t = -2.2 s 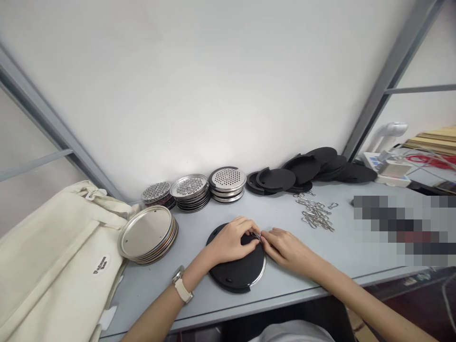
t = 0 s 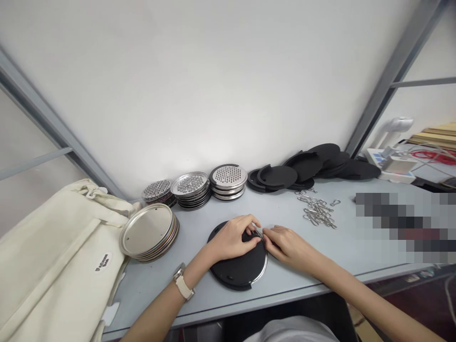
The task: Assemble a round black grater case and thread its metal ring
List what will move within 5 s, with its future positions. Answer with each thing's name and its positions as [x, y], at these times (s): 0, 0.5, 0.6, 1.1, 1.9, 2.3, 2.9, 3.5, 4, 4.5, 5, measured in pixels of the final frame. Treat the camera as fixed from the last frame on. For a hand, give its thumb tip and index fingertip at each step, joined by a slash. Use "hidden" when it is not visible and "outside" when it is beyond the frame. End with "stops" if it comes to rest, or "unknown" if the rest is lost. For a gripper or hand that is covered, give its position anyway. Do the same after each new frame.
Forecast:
left hand: [259, 240]/[260, 230] [258, 240]/[261, 229] [257, 239]/[261, 230] [258, 239]/[260, 227] [258, 239]/[261, 231] [258, 239]/[260, 232] [259, 240]/[260, 234] [256, 233]/[260, 234] [254, 227]/[258, 233] [260, 238]/[260, 232] [261, 239]/[261, 234]

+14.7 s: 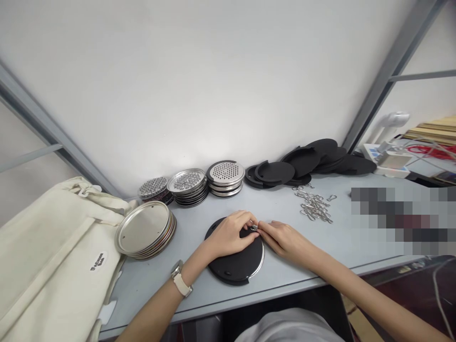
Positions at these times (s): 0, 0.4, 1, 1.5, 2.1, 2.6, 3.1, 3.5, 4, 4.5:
left hand: [257, 234]/[258, 228] [257, 235]/[258, 228] [257, 234]/[258, 228] [257, 234]/[258, 228] [257, 234]/[258, 230] [257, 234]/[258, 229] [256, 234]/[258, 228] [257, 234]/[258, 230] [253, 226]/[257, 231] [246, 222]/[252, 225]

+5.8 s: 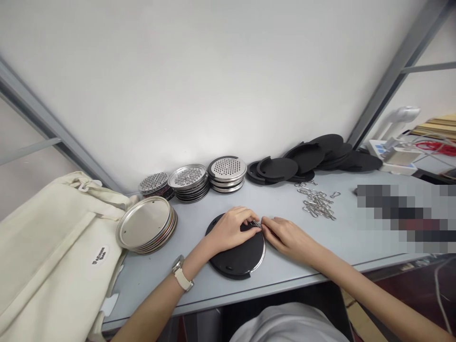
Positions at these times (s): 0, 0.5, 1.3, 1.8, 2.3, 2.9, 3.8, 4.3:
right hand: [264, 229]/[266, 235] [265, 227]/[267, 234] [263, 228]/[264, 233] [263, 229]/[259, 229] [263, 229]/[256, 224] [263, 229]/[259, 230] stops

